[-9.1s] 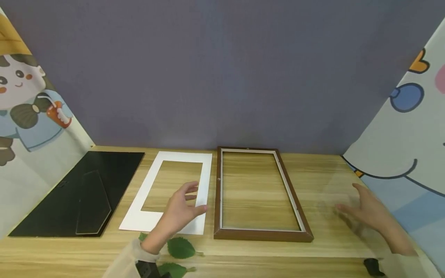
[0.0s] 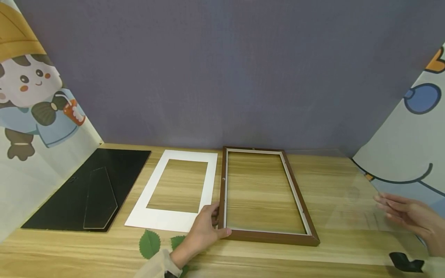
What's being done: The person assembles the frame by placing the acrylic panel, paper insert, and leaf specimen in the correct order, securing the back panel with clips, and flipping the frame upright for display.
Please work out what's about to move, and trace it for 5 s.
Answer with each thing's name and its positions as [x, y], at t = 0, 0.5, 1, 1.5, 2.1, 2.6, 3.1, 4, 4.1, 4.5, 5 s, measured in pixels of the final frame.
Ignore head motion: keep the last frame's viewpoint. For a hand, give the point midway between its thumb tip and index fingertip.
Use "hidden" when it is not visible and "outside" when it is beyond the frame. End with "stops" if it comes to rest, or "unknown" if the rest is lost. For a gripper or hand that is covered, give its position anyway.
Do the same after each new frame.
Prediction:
clear acrylic panel: [346, 196] [337, 195] [326, 194] [318, 193] [311, 193] [305, 192] [298, 191] [288, 191] [287, 191] [278, 190] [272, 190]
right hand: [389, 199] [380, 199] [371, 198] [361, 198] [354, 197] unknown

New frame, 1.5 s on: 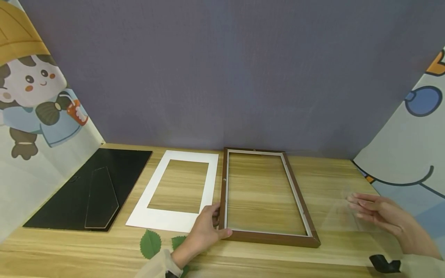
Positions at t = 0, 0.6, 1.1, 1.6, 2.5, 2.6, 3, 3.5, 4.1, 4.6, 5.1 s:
clear acrylic panel: [318, 195] [312, 194] [306, 194] [299, 193] [289, 192] [287, 192] [279, 191] [273, 191] [269, 191] [268, 191] [266, 191]

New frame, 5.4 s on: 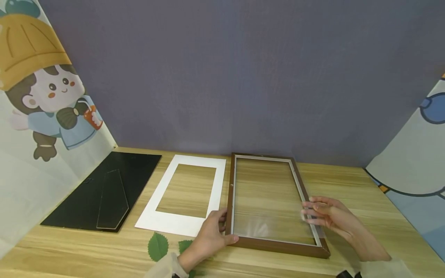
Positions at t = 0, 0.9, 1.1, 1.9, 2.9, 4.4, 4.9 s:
right hand: [315, 205] [314, 206] [313, 207] [312, 213] [312, 210] [306, 215] [306, 214]

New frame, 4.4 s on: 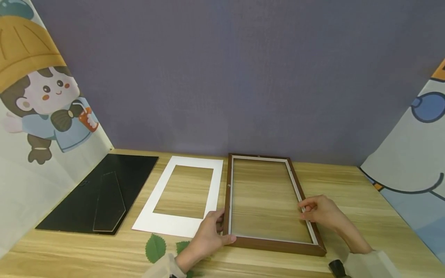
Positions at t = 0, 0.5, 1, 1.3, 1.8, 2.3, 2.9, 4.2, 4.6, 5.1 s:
left hand: [232, 226] [232, 226] [232, 226] [232, 226] [232, 226] [232, 226] [232, 226] [203, 200] [187, 190] [168, 181]
right hand: [303, 214] [302, 212] [301, 206] [304, 200] [311, 191] [305, 188] [304, 192] stops

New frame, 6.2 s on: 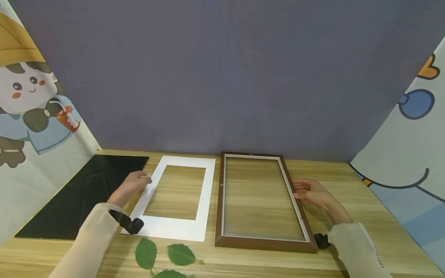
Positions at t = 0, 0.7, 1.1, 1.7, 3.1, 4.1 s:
white paper mat insert: [175, 192] [183, 193] [183, 193] [183, 191] [184, 185] [187, 183]
left hand: [148, 179] [153, 180] [155, 183] [153, 179] [153, 168] [158, 167]

